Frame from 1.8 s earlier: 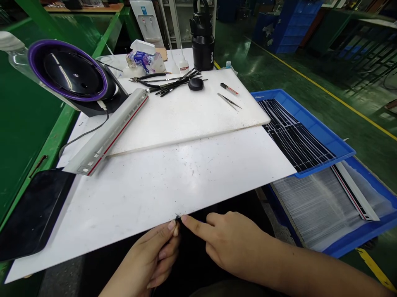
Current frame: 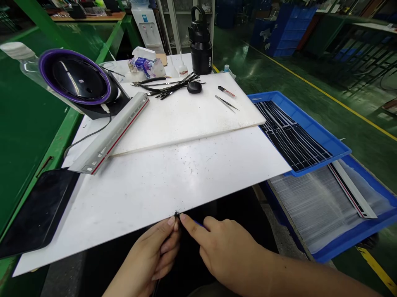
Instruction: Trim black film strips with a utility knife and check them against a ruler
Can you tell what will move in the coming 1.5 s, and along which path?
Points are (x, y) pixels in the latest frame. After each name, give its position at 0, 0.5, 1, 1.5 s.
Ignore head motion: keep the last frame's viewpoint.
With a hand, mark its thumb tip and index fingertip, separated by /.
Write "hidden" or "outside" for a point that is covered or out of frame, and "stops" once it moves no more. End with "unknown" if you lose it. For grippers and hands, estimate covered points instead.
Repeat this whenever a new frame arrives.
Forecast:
black film strip: (176, 217) (163, 223) (167, 221) (175, 219)
small utility knife: (179, 214) (193, 201) (195, 204) (176, 214)
left hand: (177, 215)/(177, 232) (162, 224)/(173, 232) (168, 220)/(170, 239) (173, 218)/(179, 237)
right hand: (203, 243)/(181, 216) (216, 227)/(194, 202) (219, 227)/(197, 203) (203, 233)/(179, 215)

